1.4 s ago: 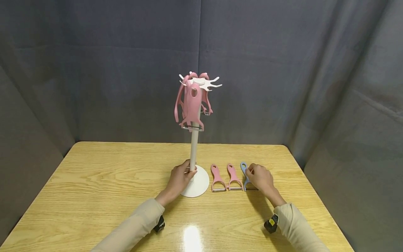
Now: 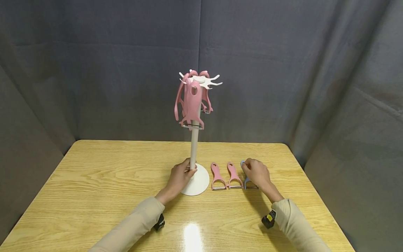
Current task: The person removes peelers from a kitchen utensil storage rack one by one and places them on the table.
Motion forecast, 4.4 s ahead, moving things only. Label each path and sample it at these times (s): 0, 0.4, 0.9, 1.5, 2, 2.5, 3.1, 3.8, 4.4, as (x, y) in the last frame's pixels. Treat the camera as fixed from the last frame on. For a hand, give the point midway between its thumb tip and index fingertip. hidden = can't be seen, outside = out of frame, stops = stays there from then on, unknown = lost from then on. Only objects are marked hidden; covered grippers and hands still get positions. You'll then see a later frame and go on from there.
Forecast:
right hand: (242, 163) (240, 161) (236, 158) (231, 153) (231, 145) (229, 138) (227, 126) (224, 110) (215, 99)

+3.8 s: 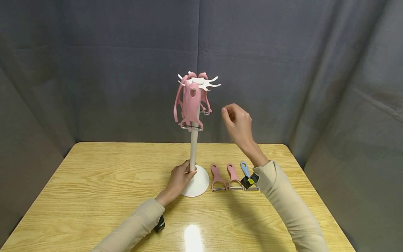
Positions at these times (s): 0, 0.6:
right hand: (223, 111) (214, 101)

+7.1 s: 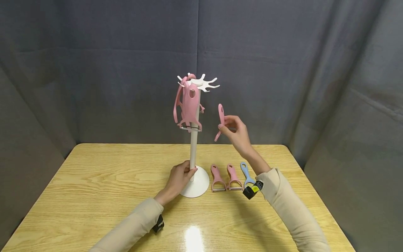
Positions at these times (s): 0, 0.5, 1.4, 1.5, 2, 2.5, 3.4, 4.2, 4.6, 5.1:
pink Y-shaped peeler: (222, 121) (227, 128) (239, 143) (239, 145) (244, 150) (249, 155) (259, 166) (263, 172) stops
right hand: (221, 123) (226, 130) (236, 144) (237, 146) (241, 151) (246, 156) (257, 165) (261, 170) stops

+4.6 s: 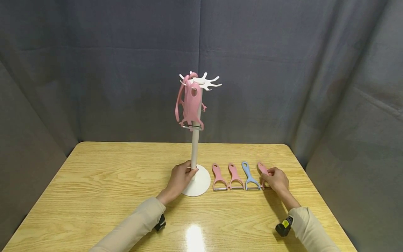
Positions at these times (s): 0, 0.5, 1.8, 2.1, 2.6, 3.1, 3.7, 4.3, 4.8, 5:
left hand: (199, 165) (199, 165) (198, 165) (198, 165) (198, 165) (197, 165) (193, 167) (187, 166) (182, 163) (180, 160)
right hand: (263, 171) (262, 172) (264, 168) (263, 165) (257, 162) (247, 158) (233, 153) (216, 149) (206, 147) (202, 147)

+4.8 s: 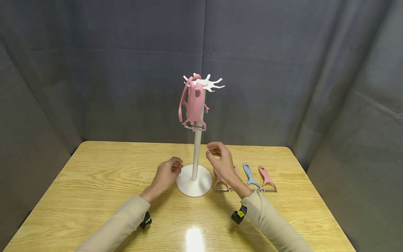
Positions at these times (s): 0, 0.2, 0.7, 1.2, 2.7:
left hand: (184, 163) (182, 161) (178, 155) (178, 149) (175, 124)
right hand: (208, 148) (204, 148) (196, 149) stops

